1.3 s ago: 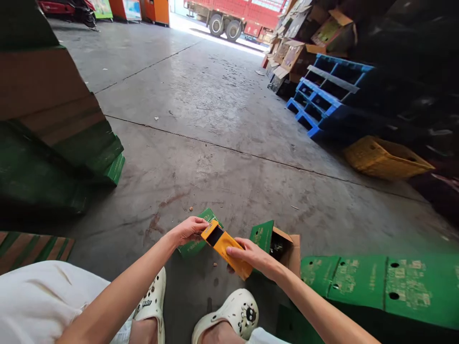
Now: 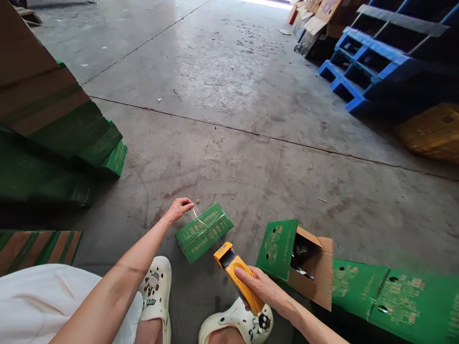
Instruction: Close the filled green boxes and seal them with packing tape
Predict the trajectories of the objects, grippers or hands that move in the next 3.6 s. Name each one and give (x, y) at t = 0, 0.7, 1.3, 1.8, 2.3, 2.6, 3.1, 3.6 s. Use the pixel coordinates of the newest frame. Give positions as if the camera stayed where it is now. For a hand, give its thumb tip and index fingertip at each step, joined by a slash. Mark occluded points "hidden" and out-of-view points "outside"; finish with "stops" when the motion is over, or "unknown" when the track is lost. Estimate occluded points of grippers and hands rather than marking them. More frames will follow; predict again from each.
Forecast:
small green cardboard box: (204, 233) (208, 234) (204, 224) (200, 208) (196, 207) (194, 205) (186, 203) (180, 188)
yellow packing tape dispenser: (240, 278) (234, 272) (226, 262) (205, 221) (233, 263) (222, 248) (214, 233) (197, 206)
left hand: (196, 205)/(193, 208) (201, 217)/(207, 209) (197, 219)/(197, 204) (193, 231)/(183, 199) (188, 225)/(181, 195) (187, 225)/(183, 197) (181, 217)/(176, 200) (177, 208)/(170, 179)
right hand: (234, 267)/(237, 280) (226, 261)/(231, 273) (216, 247)/(223, 262) (194, 207)/(197, 218) (223, 250)/(230, 267) (215, 239)/(220, 253) (206, 224)/(210, 235) (188, 195)/(191, 204)

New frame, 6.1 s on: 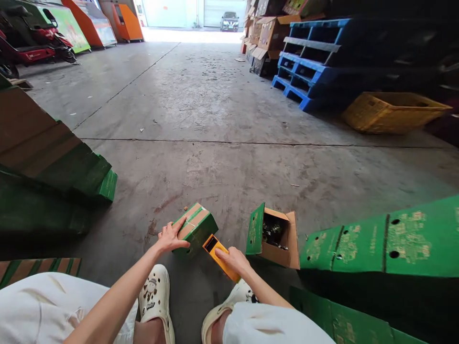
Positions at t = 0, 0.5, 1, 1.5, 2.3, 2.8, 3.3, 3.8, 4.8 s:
small green cardboard box: (194, 228) (188, 224) (188, 228) (186, 227) (187, 221) (153, 184) hidden outside hidden
yellow packing tape dispenser: (222, 258) (231, 253) stops
left hand: (187, 245)/(184, 220) (188, 217)/(183, 207) (186, 214)/(181, 208) (180, 213)/(185, 220) (174, 212)/(182, 215) unknown
right hand: (218, 247)/(224, 256) (228, 258)/(230, 254) (189, 255)/(190, 230) (180, 248)/(185, 224) (184, 232)/(190, 212) (137, 167)/(158, 143) unknown

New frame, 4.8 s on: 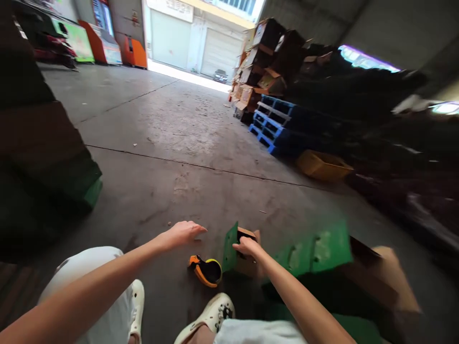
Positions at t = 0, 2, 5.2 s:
small green cardboard box: (242, 251) (162, 248) (165, 277)
left hand: (201, 243)/(208, 232) (141, 272)/(143, 241) (147, 258)/(150, 254)
right hand: (237, 247)/(241, 249) (162, 254)/(162, 242) unknown

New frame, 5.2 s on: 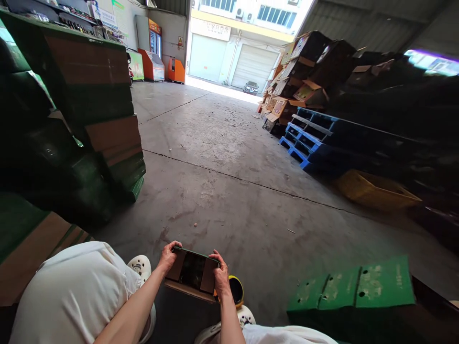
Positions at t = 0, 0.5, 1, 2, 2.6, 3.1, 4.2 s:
small green cardboard box: (193, 273) (195, 264) (193, 263) (193, 259) stops
left hand: (180, 252)/(182, 249) (186, 241)/(186, 237) (184, 245)/(181, 237) (181, 251)/(180, 238) (179, 250)/(179, 238) (197, 267)/(200, 247) (191, 281)/(199, 243)

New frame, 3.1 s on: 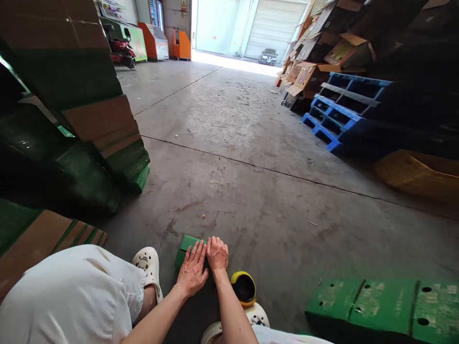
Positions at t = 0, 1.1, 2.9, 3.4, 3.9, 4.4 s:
yellow packing tape dispenser: (242, 289) (242, 289) hidden (205, 251) (205, 254) (198, 255)
left hand: (205, 266)/(208, 244) (199, 279)/(207, 240) (189, 275)/(206, 246) (193, 275)/(206, 247) unknown
right hand: (211, 239)/(210, 243) (206, 279)/(209, 245) unknown

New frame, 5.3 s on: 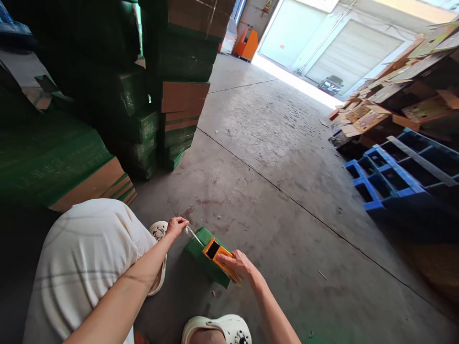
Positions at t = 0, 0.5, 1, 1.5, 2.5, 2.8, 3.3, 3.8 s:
small green cardboard box: (208, 257) (208, 257) hidden hidden (215, 259) (217, 259) (216, 261) (218, 263)
yellow packing tape dispenser: (222, 261) (220, 258) (221, 257) (222, 260) (251, 282) (247, 284) (249, 286) (273, 309)
right hand: (217, 256)/(230, 267) (213, 250)/(229, 260) (214, 248)/(230, 258) (214, 251)/(231, 260) (242, 279)/(255, 291) (237, 282)/(249, 292) (236, 286)/(247, 294) (261, 306)/(275, 317)

